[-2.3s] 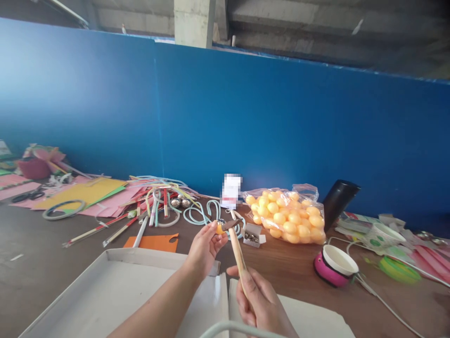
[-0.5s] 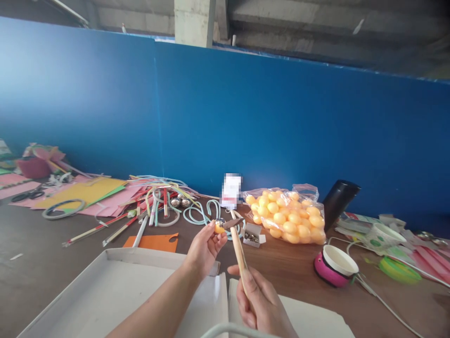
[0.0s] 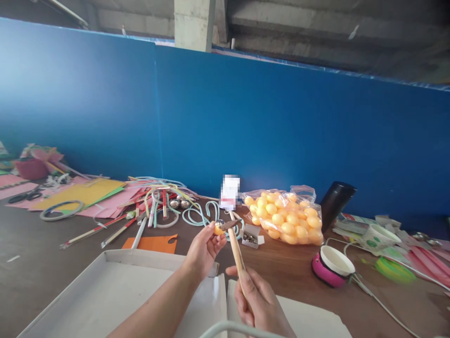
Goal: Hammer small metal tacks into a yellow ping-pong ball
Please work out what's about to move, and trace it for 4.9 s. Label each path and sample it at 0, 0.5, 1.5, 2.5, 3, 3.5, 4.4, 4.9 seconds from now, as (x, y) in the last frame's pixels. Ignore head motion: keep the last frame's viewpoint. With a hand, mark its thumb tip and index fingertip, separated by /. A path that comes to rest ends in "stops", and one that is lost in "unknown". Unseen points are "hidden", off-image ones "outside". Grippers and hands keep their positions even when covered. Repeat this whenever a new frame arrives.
small hammer with wooden handle: (238, 259) (238, 259) (241, 258) (241, 257) (240, 259) (245, 257) (235, 286) (236, 311)
yellow ping-pong ball studded with tacks: (219, 228) (219, 228) (220, 228) (221, 230) (221, 229) (220, 228) (220, 230) (235, 242)
left hand: (214, 224)/(216, 226) (214, 225)/(216, 226) (214, 225)/(217, 226) (217, 226)/(219, 226) (217, 226)/(218, 226) (216, 225)/(217, 226) (217, 226)/(218, 227) (230, 237)/(236, 232)
right hand: (242, 268)/(229, 271) (242, 268)/(229, 271) (244, 269)/(232, 268) (244, 269)/(232, 269) (242, 269)/(231, 271) (249, 264)/(237, 265) (236, 283)/(234, 286) (252, 259)/(249, 248)

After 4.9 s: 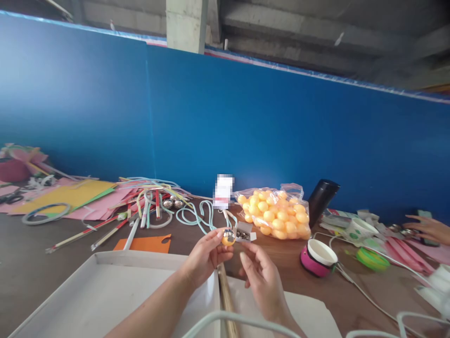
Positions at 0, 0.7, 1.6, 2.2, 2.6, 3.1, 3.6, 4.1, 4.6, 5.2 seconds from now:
yellow ping-pong ball studded with tacks: (228, 238) (237, 246) (266, 240) (266, 241) (260, 241) (249, 246) (241, 248) stops
left hand: (223, 234)/(230, 229) (231, 242)/(239, 237) (232, 237)/(235, 234) (256, 232)/(253, 228) (257, 229)/(257, 229) (239, 244)/(237, 247) (237, 246)/(235, 244) (238, 250)/(236, 247) (237, 250)/(234, 246) (241, 249)/(235, 253)
right hand: (244, 254)/(242, 244) (242, 249)/(236, 238) (270, 242)/(267, 238) (271, 242)/(267, 239) (266, 241)/(261, 240) (252, 244)/(248, 243) (246, 247)/(241, 241) stops

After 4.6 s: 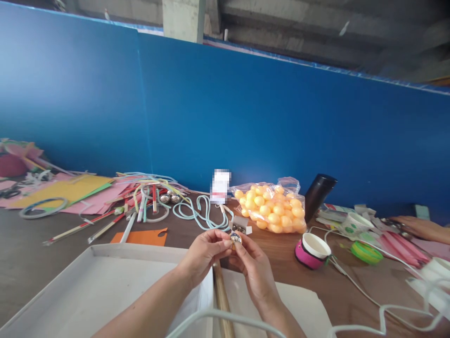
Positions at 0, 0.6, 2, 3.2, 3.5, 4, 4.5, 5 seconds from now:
left hand: (231, 243)/(228, 240) (234, 242)/(229, 245) (230, 241)/(230, 244) (230, 241)/(229, 247) stops

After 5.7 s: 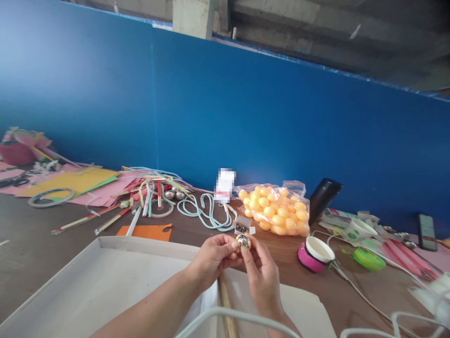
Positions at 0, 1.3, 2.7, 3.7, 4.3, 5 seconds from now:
small hammer with wooden handle: (226, 297) (226, 297) (226, 297) (229, 269) (239, 247) (233, 249)
yellow ping-pong ball studded with tacks: (243, 243) (241, 239) (235, 243) (217, 222) (213, 219) (211, 220)
left hand: (238, 242)/(235, 249) (234, 234)/(237, 238) (235, 235)/(239, 239) (213, 217)/(214, 219) (212, 216)/(212, 217) (210, 215)/(210, 218)
right hand: (246, 249)/(246, 234) (245, 245)/(245, 231) (238, 249)/(241, 229) (233, 279)/(224, 260) (238, 258)/(238, 241) (236, 262)/(236, 239)

